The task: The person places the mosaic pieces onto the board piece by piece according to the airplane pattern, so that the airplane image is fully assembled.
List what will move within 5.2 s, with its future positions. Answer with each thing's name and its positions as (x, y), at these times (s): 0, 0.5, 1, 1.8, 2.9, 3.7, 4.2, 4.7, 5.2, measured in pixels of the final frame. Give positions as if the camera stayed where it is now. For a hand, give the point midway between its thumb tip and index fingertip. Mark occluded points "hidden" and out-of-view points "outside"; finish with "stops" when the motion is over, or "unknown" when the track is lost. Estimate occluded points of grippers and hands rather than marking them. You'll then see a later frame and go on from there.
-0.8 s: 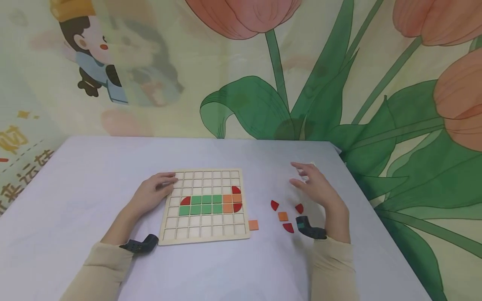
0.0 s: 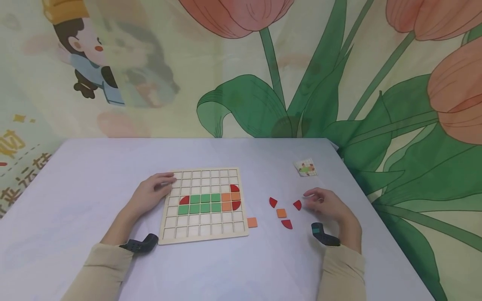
red quarter-circle tile: (297, 205) (296, 202) (283, 192) (274, 185) (257, 182) (251, 174) (227, 179) (196, 200) (188, 208)
right hand: (304, 200) (294, 204) (282, 194) (272, 186) (254, 183) (247, 177) (223, 182) (192, 203) (185, 212)

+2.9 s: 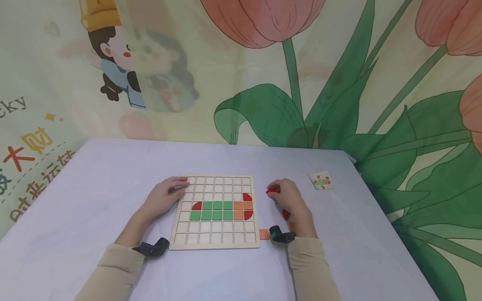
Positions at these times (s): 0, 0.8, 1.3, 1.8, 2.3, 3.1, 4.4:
red quarter-circle tile: (270, 191) (264, 183) (241, 187) (209, 205) (200, 213) (197, 214) (185, 216)
right hand: (267, 192) (261, 186) (236, 189) (204, 208) (197, 217) (198, 217) (187, 221)

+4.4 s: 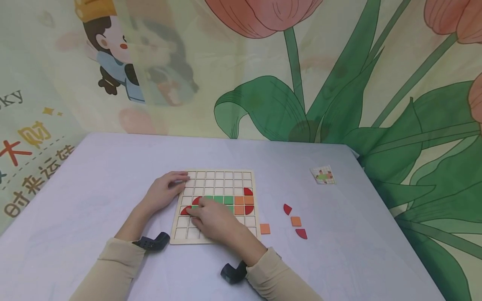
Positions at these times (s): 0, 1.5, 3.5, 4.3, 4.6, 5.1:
orange square tile: (265, 228) hidden (266, 193) (261, 188) (260, 184) (245, 177)
right hand: (187, 216) (212, 197) (262, 195) (258, 188) (258, 184) (243, 178)

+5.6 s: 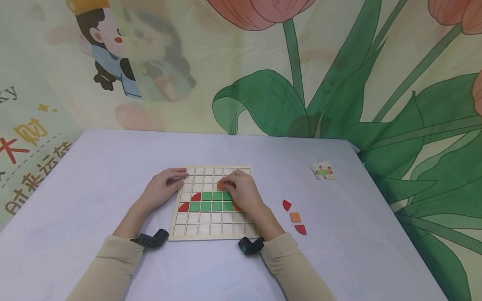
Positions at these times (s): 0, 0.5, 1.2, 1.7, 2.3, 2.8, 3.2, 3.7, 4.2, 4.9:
right hand: (220, 184) (218, 186) (218, 185) (218, 185) (217, 186) (217, 186) (217, 187) (217, 187) (217, 188) (232, 179)

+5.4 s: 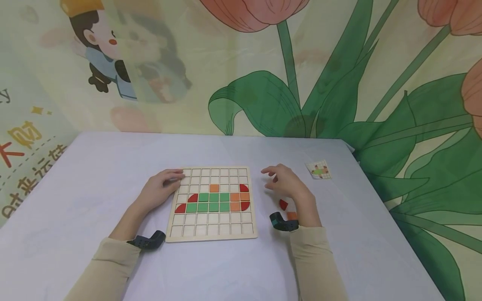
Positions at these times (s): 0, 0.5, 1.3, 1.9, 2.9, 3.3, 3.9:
red quarter-circle tile: (283, 204) (283, 204) (265, 188) (261, 185) (253, 176) (238, 174) (220, 176)
right hand: (261, 181) (276, 199) (263, 185) (258, 188) (254, 174) (240, 172) (222, 175)

